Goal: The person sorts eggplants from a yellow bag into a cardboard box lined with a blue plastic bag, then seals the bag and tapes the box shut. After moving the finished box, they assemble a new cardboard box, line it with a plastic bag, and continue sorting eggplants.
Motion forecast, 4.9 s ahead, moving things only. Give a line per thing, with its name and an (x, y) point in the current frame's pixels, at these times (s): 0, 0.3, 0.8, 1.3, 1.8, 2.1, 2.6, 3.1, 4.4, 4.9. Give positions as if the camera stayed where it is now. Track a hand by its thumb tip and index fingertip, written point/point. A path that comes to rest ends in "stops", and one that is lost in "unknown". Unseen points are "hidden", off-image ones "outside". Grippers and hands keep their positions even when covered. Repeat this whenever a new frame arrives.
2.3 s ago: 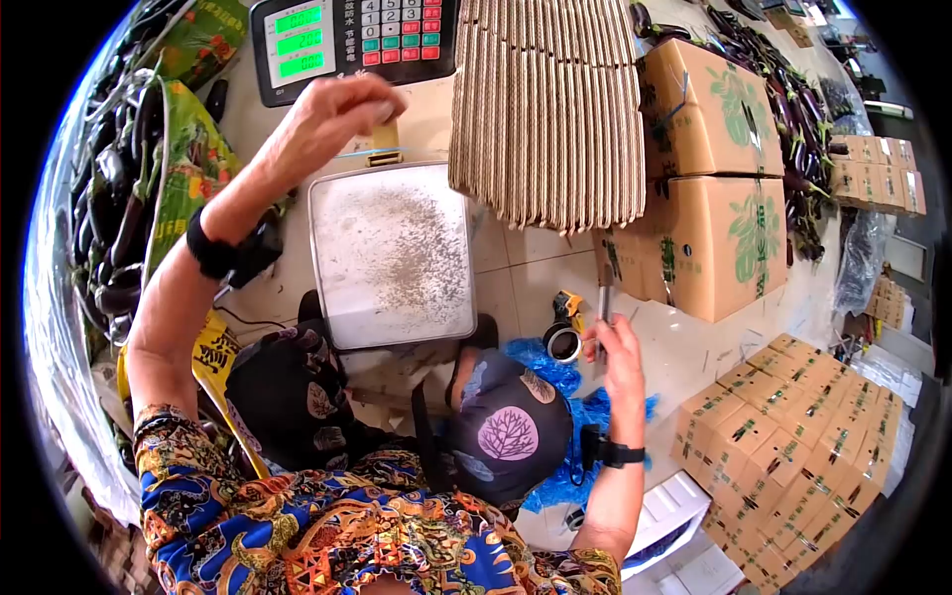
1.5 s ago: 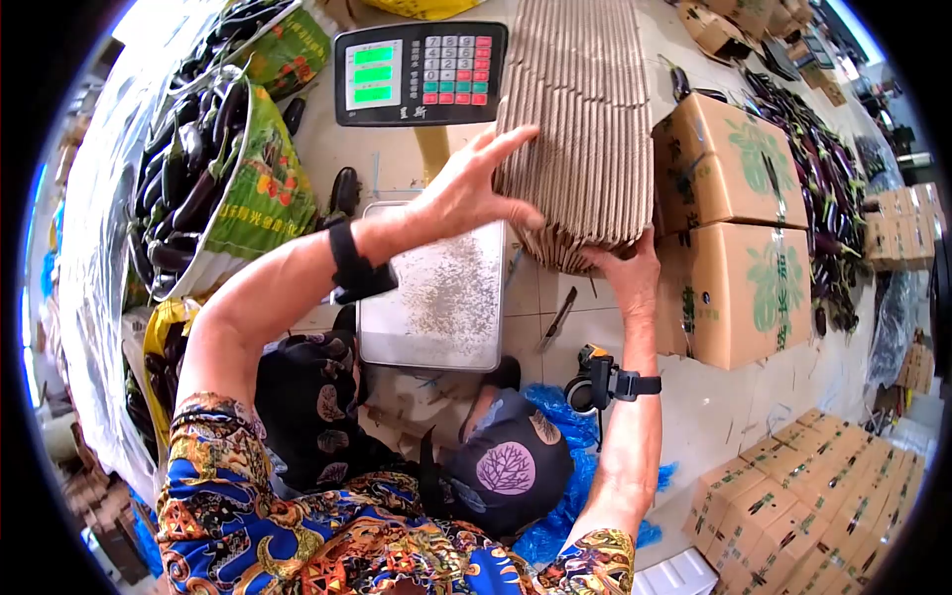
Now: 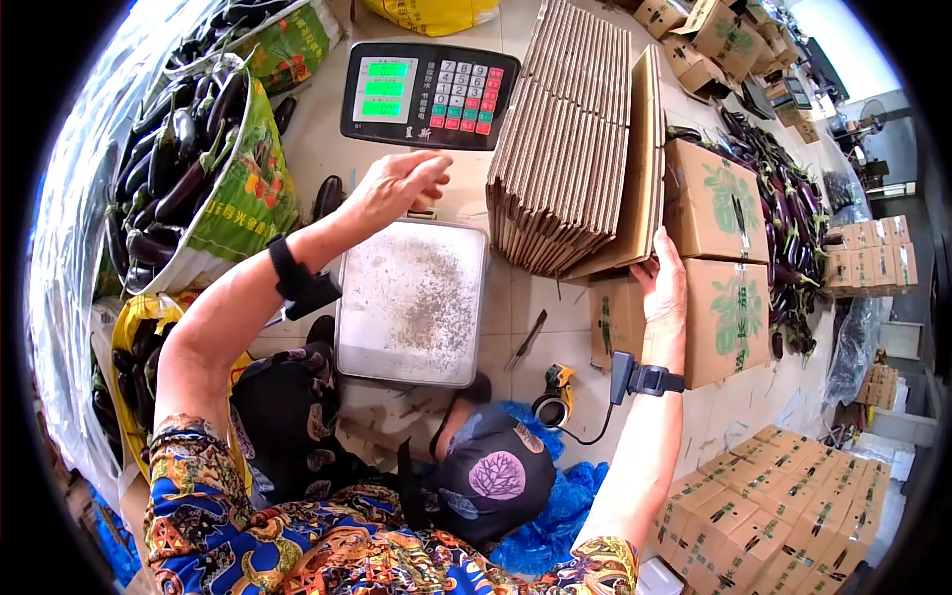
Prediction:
cardboard box: (640, 171) (643, 173) (619, 240) (678, 255) (636, 492) (344, 397) (391, 408) (373, 365) (405, 316) (378, 321)
left hand: (440, 161)/(449, 162) (356, 198)/(366, 194) (298, 252)/(308, 240) (285, 285)/(297, 260) (231, 308)/(265, 239) (240, 204)/(258, 141) (310, 232)/(307, 150) (250, 275)/(282, 203) (306, 230)/(302, 196) (288, 233)/(289, 204)
right hand: (665, 231)/(651, 226) (657, 228)/(666, 219) (617, 314)/(632, 307) (683, 348)/(687, 348) outside (444, 502)/(458, 486) (429, 492)/(424, 417) (509, 380)/(523, 381) (596, 419)/(591, 405) (643, 345)/(640, 338)

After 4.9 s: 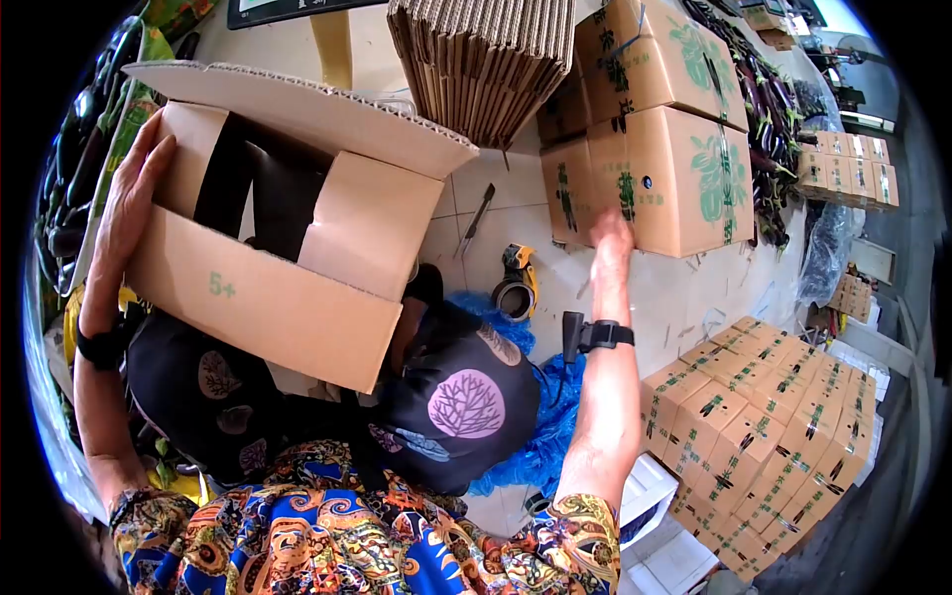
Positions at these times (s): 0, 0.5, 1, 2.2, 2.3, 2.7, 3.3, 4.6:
cardboard box: (283, 216) (296, 203) (274, 217) (299, 204) (298, 213) (289, 235) (297, 204) (224, 242)
yellow tape dispenser: (516, 283) (516, 283) (516, 283) (516, 283) (516, 283) (510, 278) (577, 277) hidden
left hand: (165, 142)/(171, 116) (168, 140)/(171, 113) (143, 143)/(162, 121) (181, 107)/(188, 95) (180, 108)/(189, 100) (167, 112)/(177, 105) (181, 108)/(187, 104) (135, 176)/(166, 189)
right hand: (611, 213)/(607, 207) (598, 135)/(575, 119) (338, 260)/(307, 206) (557, 202)/(559, 193) (549, 244)/(552, 246) (515, 296)/(530, 291) (596, 272)/(609, 225) (244, 239)/(261, 132)

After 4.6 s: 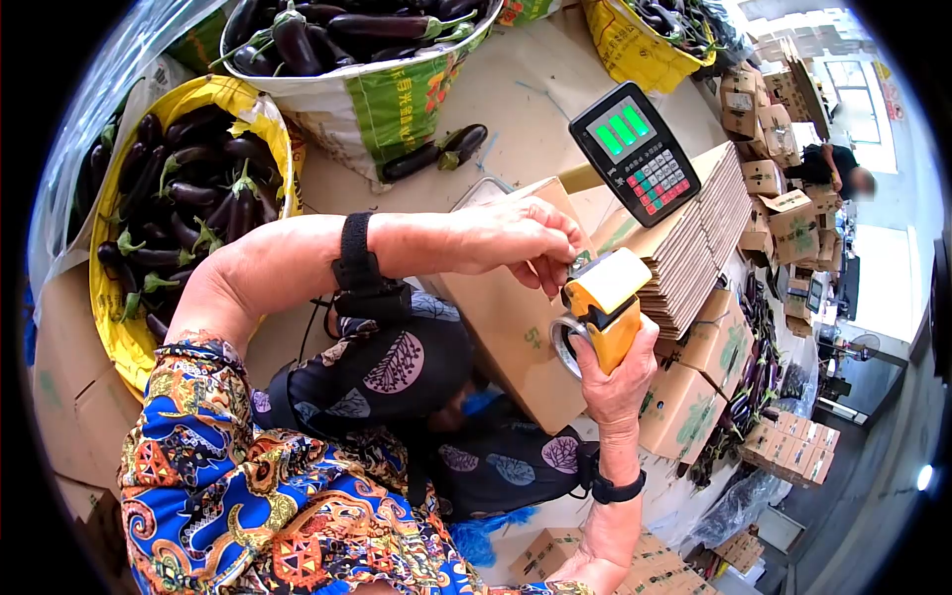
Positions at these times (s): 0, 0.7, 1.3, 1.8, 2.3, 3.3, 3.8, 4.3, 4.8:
cardboard box: (521, 305) (521, 305) (512, 284) (509, 285) (508, 280) (570, 345) (601, 359) (606, 374) (575, 348)
yellow tape dispenser: (602, 309) (584, 315) (571, 299) (567, 297) (571, 292) (602, 417) (562, 395) (569, 390) (540, 387)
left hand: (581, 251)/(574, 273) (445, 115)/(430, 130) (467, 210)/(461, 212) (449, 226)/(441, 226) (481, 192)/(478, 200) (555, 225)/(567, 203) (547, 219)/(558, 208) (557, 219)/(568, 200) (557, 216)/(564, 201)
right hand: (572, 337)/(627, 313) (565, 361)/(621, 325) (559, 346)/(612, 309) (557, 341)/(608, 307) (556, 334)/(608, 300) (585, 437)/(625, 419) (540, 403)/(571, 394) (578, 403)/(587, 398) (537, 382)/(542, 371)

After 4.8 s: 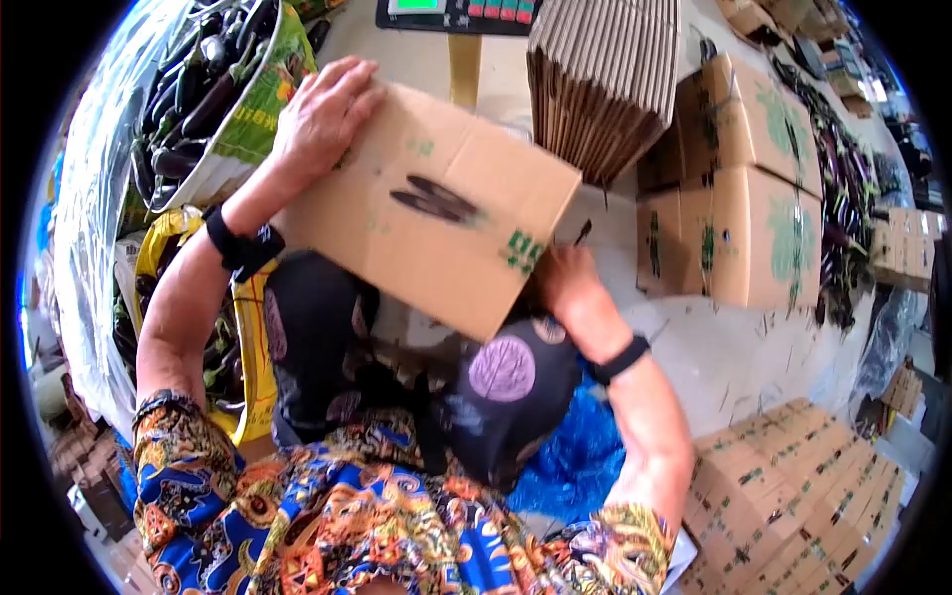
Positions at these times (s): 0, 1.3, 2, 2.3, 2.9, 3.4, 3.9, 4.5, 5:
cardboard box: (428, 205) (393, 164) (384, 209) (432, 214) (459, 235) (468, 233) (453, 233) (423, 246) (423, 246)
yellow tape dispenser: (547, 283) (610, 279) stops
left hand: (366, 97)/(373, 80) (278, 85)/(284, 72) (293, 123)/(334, 106) (371, 198)/(364, 165) (345, 169)/(356, 164) (384, 194)/(399, 175) (340, 175)/(332, 149) (346, 250)/(355, 222) (479, 381)/(503, 355)
right hand: (540, 278)/(543, 263) (515, 209)/(503, 210) (372, 339)/(374, 328) (376, 365)/(384, 344) (564, 242)/(548, 244) (543, 241)/(534, 234) (618, 439)/(611, 411) (585, 429)/(587, 431) (604, 433)/(606, 434)

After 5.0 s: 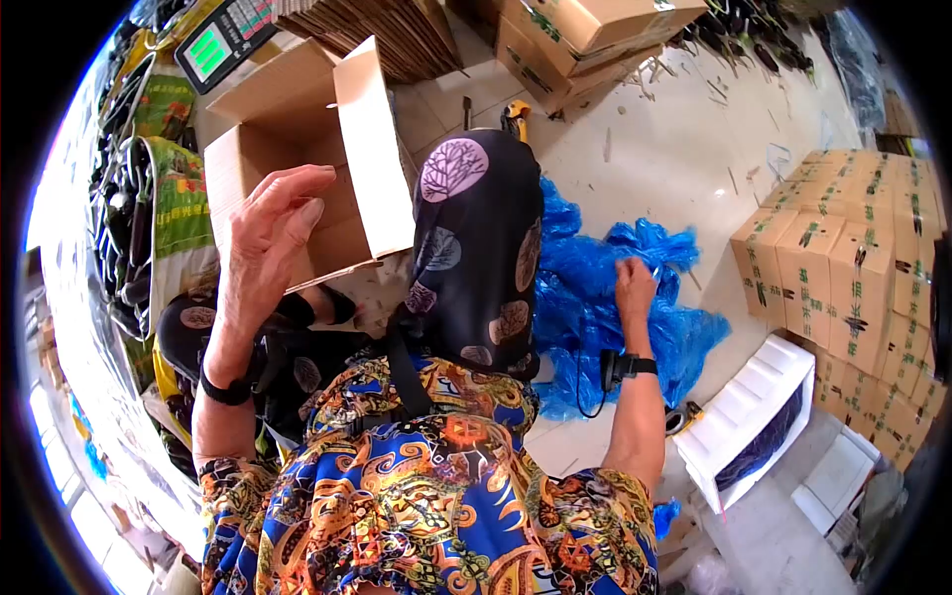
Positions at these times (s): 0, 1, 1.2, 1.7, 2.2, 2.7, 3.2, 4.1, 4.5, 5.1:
blue plastic bag: (647, 256) outside (268, 9) (201, 128) (175, 191) (138, 175) (154, 183) (223, 219) (312, 256) (284, 267)
right hand: (617, 263)/(622, 264) (514, 182)/(527, 144) (507, 122)/(516, 112) (518, 147)/(505, 151) (376, 143)/(378, 108) (277, 242)/(262, 219) (294, 188)/(286, 177) (318, 137)/(329, 161) (315, 126)/(311, 132) (269, 220)/(268, 207)

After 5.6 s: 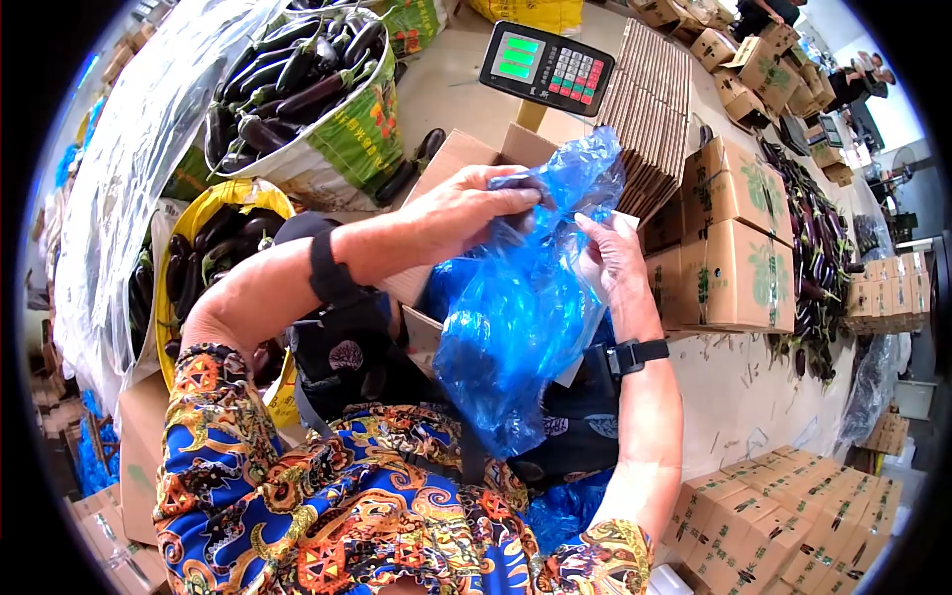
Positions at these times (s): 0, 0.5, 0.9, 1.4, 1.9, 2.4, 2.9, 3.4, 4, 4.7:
blue plastic bag: (521, 305) (507, 250) (509, 243) (507, 276) (497, 253) (491, 268) (485, 260) (480, 250) (508, 259) (503, 262)
left hand: (534, 193)/(548, 201) (452, 88)/(456, 101) (467, 93)/(459, 100) (410, 147)/(408, 142) (395, 315)/(448, 288) (376, 327)/(390, 320) (391, 343)/(409, 327) (388, 208)/(410, 178) (463, 204)/(467, 194) (437, 231)/(443, 227)
right hand: (578, 218)/(586, 207) (675, 228)/(664, 227) (677, 217)/(667, 221) (652, 288)/(655, 291) (582, 333)/(570, 303) (591, 381)/(591, 376) (592, 378)/(598, 376) (573, 305)/(596, 277) (514, 321)/(519, 317) (493, 318)/(500, 313)

